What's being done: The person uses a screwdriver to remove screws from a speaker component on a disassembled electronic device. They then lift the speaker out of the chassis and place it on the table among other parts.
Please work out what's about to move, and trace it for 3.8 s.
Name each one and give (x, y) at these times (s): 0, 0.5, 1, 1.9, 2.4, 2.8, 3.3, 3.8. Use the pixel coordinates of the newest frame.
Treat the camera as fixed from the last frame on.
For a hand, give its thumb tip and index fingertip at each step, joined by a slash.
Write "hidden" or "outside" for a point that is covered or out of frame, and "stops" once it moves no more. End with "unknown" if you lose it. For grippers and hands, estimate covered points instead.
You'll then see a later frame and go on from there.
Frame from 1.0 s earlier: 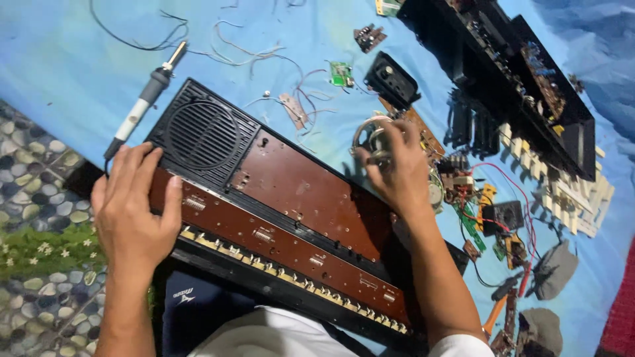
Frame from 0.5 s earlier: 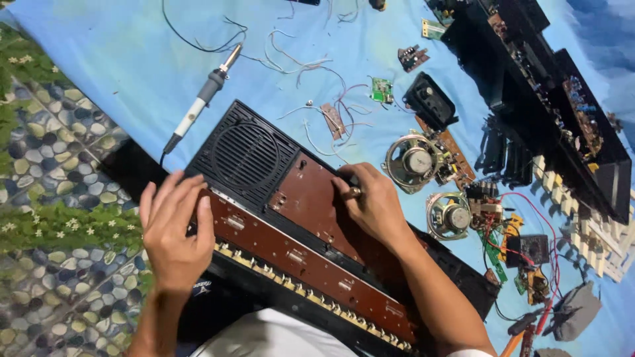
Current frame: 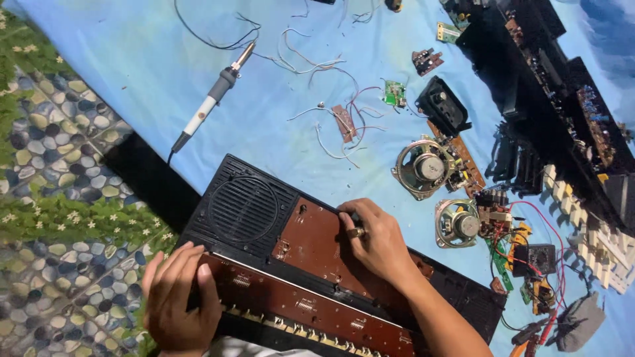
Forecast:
round metal-framed speaker: (425, 167) (425, 167) (425, 167) (425, 167) (415, 172) (408, 177) (416, 167) (369, 208)
black and brown keyboard chassis: (322, 273) (318, 280) (306, 278) (303, 247) (306, 248) (314, 251) (318, 249) (338, 255)
small dark metal tool: (356, 227) (352, 198) (249, 75) (328, 105) (384, 171) hidden hidden hidden
left hand: (205, 265)/(202, 253) (204, 270)/(204, 255) (197, 265)/(199, 250) (208, 214)/(211, 203) (209, 209)/(213, 200) (207, 209)/(210, 202) (214, 198)/(216, 198) (238, 218)/(236, 193)
right hand: (345, 218)/(342, 210) (337, 195)/(332, 188) (237, 82)/(244, 67) (309, 110)/(308, 103) (360, 167)/(359, 157) (426, 206)/(435, 176) (413, 193)/(428, 165) (382, 235)/(384, 204)

